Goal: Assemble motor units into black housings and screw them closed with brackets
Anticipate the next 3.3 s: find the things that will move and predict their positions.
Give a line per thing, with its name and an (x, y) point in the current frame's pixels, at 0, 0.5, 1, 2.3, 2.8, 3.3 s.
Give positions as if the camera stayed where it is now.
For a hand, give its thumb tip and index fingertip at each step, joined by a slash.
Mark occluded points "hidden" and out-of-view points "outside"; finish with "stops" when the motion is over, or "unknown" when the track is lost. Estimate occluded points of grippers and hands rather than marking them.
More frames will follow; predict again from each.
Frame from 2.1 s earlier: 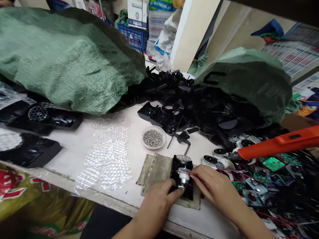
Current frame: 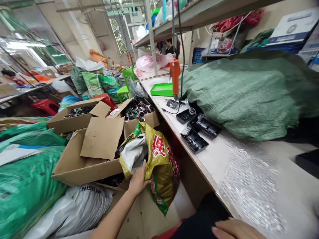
yellow woven sack: (152, 163) (148, 185) (151, 185) (145, 185) (146, 174) (149, 162)
bundled black cable: hidden (122, 160) (127, 170) (110, 144) stops

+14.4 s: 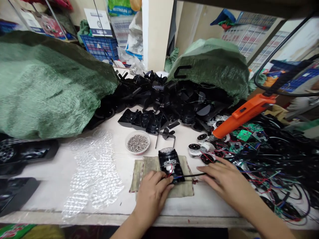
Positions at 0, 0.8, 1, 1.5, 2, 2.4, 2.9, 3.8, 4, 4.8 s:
black U-shaped bracket: (166, 135) (166, 135) (166, 135) (166, 135) (166, 135) (166, 135) (166, 135) (183, 133) (186, 114) hidden
left hand: (171, 184)/(174, 179) (173, 185)/(176, 181) (173, 186)/(176, 182) (173, 186)/(176, 181) (171, 184)/(176, 182) (167, 186)/(170, 180) (167, 185)/(172, 179) (164, 167)/(170, 163) (169, 154)/(172, 149) (180, 127)/(174, 116)
right hand: (197, 176)/(193, 172) (191, 182)/(185, 177) (189, 183)/(185, 184) (184, 180)/(181, 179) (187, 186)/(180, 179) (174, 181)/(173, 169) (182, 144)/(181, 146) (193, 115)/(195, 111) (192, 101)/(196, 97) unknown

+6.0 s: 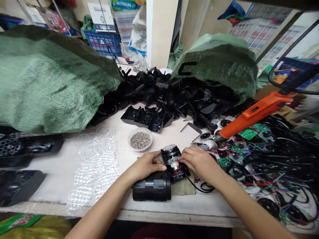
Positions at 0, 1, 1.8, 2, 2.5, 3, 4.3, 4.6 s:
black housing cover half: (152, 187) (152, 187) (152, 187) (152, 187) (152, 187) (152, 187) (206, 159) (209, 163)
left hand: (166, 168)/(168, 160) (168, 169)/(167, 147) (169, 171)/(163, 146) (170, 166)/(163, 145) (171, 166)/(164, 145) (171, 165)/(164, 144) (151, 142)/(158, 140) (153, 153)/(160, 151)
right hand: (181, 160)/(182, 162) (181, 159)/(182, 162) (185, 154)/(181, 155) (185, 155)/(181, 155) (184, 158)/(182, 159) (181, 160)/(181, 164) (201, 180)/(219, 153) (206, 180)/(220, 162)

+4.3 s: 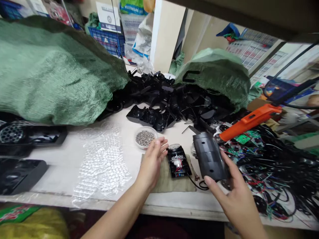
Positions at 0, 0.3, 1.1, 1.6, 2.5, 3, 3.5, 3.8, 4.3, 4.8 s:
black housing half with clear lens: (178, 161) (178, 161) (177, 167) (183, 172) (181, 170) (184, 176) (180, 177) (176, 173) (176, 173) (179, 171)
black housing cover half: (209, 157) (212, 162) (181, 162) (183, 170) (181, 167) (183, 181) (182, 174) (179, 170) (179, 170) (182, 169)
left hand: (160, 139)/(166, 138) (160, 150)/(165, 149) (167, 149)/(166, 147) (189, 161)/(173, 148) (188, 154)/(172, 146) (194, 181)/(176, 151) (185, 164)/(170, 147) (154, 140)/(157, 137) (144, 135)/(148, 135) (174, 157)/(171, 149)
right hand: (205, 174)/(220, 153) (209, 176)/(220, 161) (179, 176)/(190, 161) (181, 188)/(194, 169) (177, 180)/(194, 163) (195, 183)/(195, 162) (188, 164)/(182, 159) (168, 143)/(167, 142) (150, 130)/(152, 129) (191, 155)/(188, 159)

